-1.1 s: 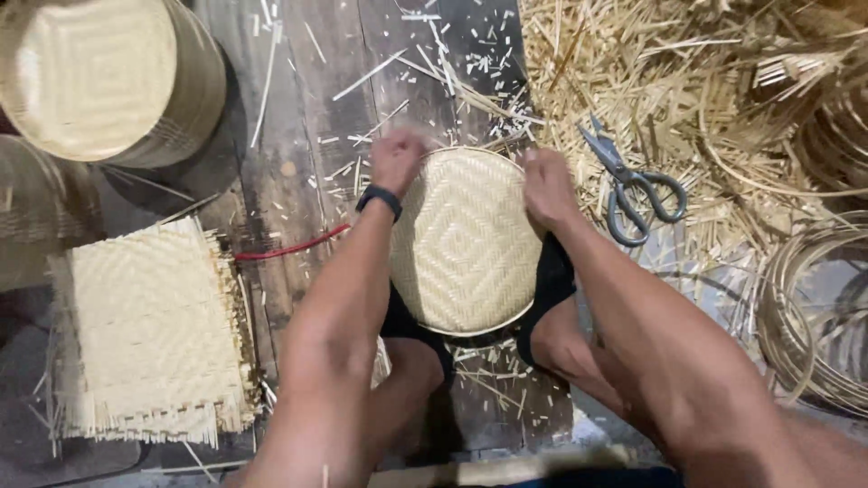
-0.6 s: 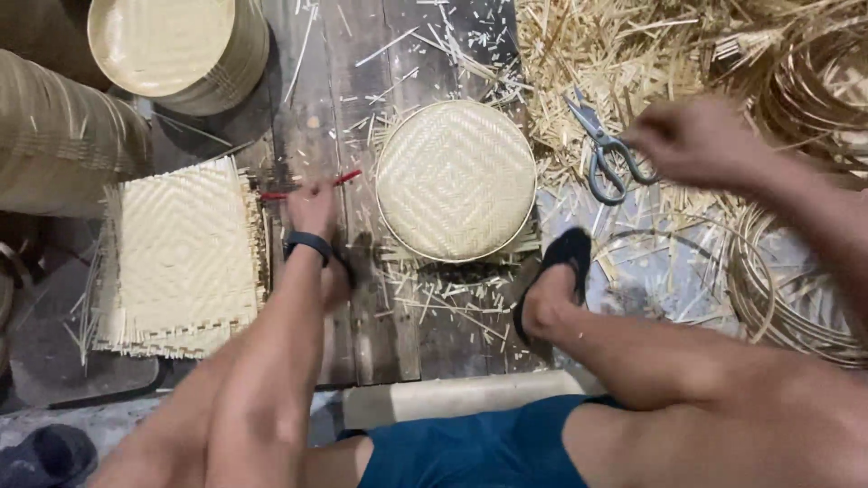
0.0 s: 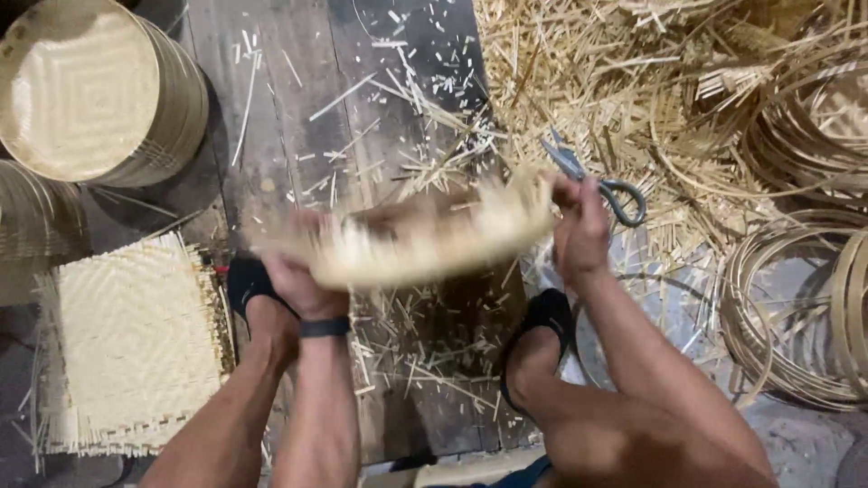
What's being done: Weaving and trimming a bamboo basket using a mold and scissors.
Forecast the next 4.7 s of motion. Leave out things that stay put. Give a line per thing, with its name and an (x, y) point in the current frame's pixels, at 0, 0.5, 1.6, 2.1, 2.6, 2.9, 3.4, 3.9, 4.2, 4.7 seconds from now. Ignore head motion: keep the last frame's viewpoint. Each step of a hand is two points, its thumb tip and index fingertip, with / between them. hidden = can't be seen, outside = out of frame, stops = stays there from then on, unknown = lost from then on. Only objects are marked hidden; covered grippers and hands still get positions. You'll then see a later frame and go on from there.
round woven bamboo basket: (423, 244) (443, 256) (431, 243) (434, 245) (433, 249) stops
round wooden mold: (414, 220) (445, 255) (430, 241) (434, 242) (433, 248) (436, 246) (437, 248) stops
large metal scissors: (594, 180) (581, 191) (528, 213) (508, 199) (512, 203) (516, 201) (509, 194) (518, 203) (511, 201) (503, 199)
left hand: (264, 243)/(309, 221) (418, 222)/(373, 221) (470, 275)/(467, 215) (461, 291)/(478, 233) (493, 264)/(443, 225) (489, 290)/(455, 233) (469, 306)/(459, 244) (436, 302)/(461, 262) (487, 252)/(430, 211) (474, 290)/(458, 221)
right hand: (597, 177)/(553, 185) (581, 224)/(613, 198) (528, 229)/(553, 213) (517, 217)/(545, 198) (531, 218)/(559, 222) (520, 219)/(546, 203) (533, 205)/(541, 194) (534, 217)/(543, 203) (514, 221)/(548, 196) (517, 216)/(534, 201)

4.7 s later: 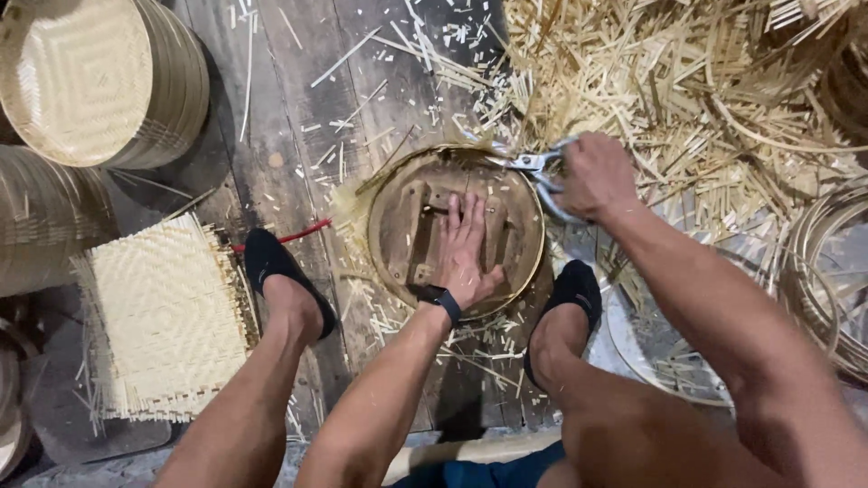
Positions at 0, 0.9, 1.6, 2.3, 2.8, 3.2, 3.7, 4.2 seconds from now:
round woven bamboo basket: (454, 230) (450, 240) (458, 243) (457, 246) (460, 248) (463, 256) (462, 263) (459, 249)
round wooden mold: (454, 233) (450, 239) (459, 242) (455, 246) (458, 250) (464, 258) (467, 263) (458, 250)
large metal scissors: (532, 165) (522, 171) (537, 182) (557, 188) (601, 158) (650, 149) stops
left hand: (498, 270)/(478, 197) (509, 255)/(452, 211) (473, 276)/(477, 231) (454, 292)/(484, 255) (445, 291)/(482, 268) (473, 170)/(470, 158) (493, 180)/(478, 178) (385, 220)/(377, 220)
right hand: (548, 183)/(569, 164) (550, 181)/(569, 171) (562, 171)/(576, 184) (579, 202)/(593, 174) (622, 153)/(614, 156) (579, 229)/(583, 227) (541, 245)/(546, 250) (542, 259)/(545, 256)

